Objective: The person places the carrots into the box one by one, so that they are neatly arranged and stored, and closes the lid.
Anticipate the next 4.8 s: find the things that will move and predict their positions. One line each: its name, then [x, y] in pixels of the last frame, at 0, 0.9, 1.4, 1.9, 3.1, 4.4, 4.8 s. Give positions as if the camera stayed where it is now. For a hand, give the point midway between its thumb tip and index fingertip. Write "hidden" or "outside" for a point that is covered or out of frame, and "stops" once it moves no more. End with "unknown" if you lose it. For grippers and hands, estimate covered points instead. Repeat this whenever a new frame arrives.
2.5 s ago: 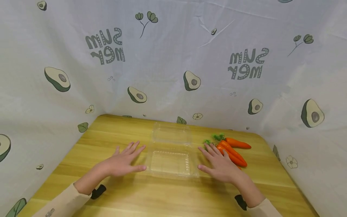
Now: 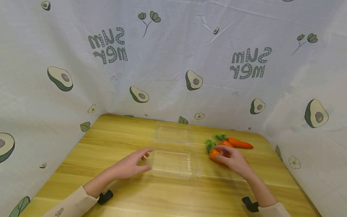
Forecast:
orange carrot with green top: [220, 159] [220, 159] [220, 159] [223, 161] [223, 165] [215, 172] [207, 173]
right hand: [221, 153] [230, 151] [229, 154] [230, 158] [230, 166] [228, 171] [220, 158]

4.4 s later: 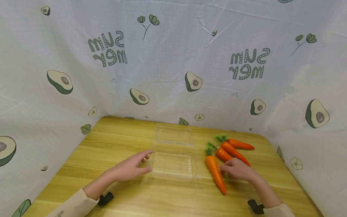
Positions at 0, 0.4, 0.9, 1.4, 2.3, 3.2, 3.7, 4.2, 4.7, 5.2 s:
orange carrot with green top: [215, 173] [208, 175] [209, 175] [206, 175] [204, 174] [208, 173] [212, 172] [215, 171] [216, 168] [218, 167]
right hand: [229, 173] [220, 159] [214, 163] [216, 165] [216, 167] [223, 169] [227, 170] [230, 171] [233, 172] [235, 172]

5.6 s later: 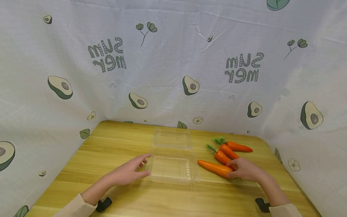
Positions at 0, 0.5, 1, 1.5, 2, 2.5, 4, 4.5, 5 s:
orange carrot with green top: [216, 169] [216, 169] [217, 169] [217, 168] [216, 169] [216, 165] [211, 155] [206, 152] [200, 152]
right hand: [233, 174] [233, 175] [233, 174] [232, 174] [232, 176] [232, 170] [227, 158] [223, 156] [217, 155]

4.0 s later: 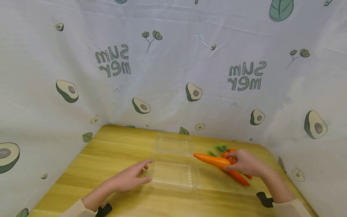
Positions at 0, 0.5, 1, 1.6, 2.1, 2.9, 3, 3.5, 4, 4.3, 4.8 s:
orange carrot with green top: [214, 161] [209, 158] [202, 158] [196, 157] [189, 157] [182, 157] [180, 158] [175, 161] [173, 162] stops
right hand: [230, 165] [225, 163] [219, 161] [212, 160] [206, 160] [197, 160] [196, 161] [192, 164] [189, 165] stops

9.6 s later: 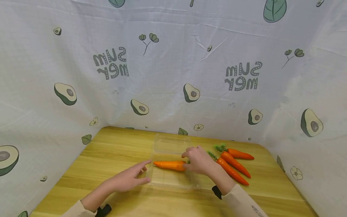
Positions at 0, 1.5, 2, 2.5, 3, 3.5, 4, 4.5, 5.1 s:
right hand: [188, 164] [208, 165] [215, 164] [221, 166] [226, 167] [228, 168] [232, 170] [234, 170] [238, 171]

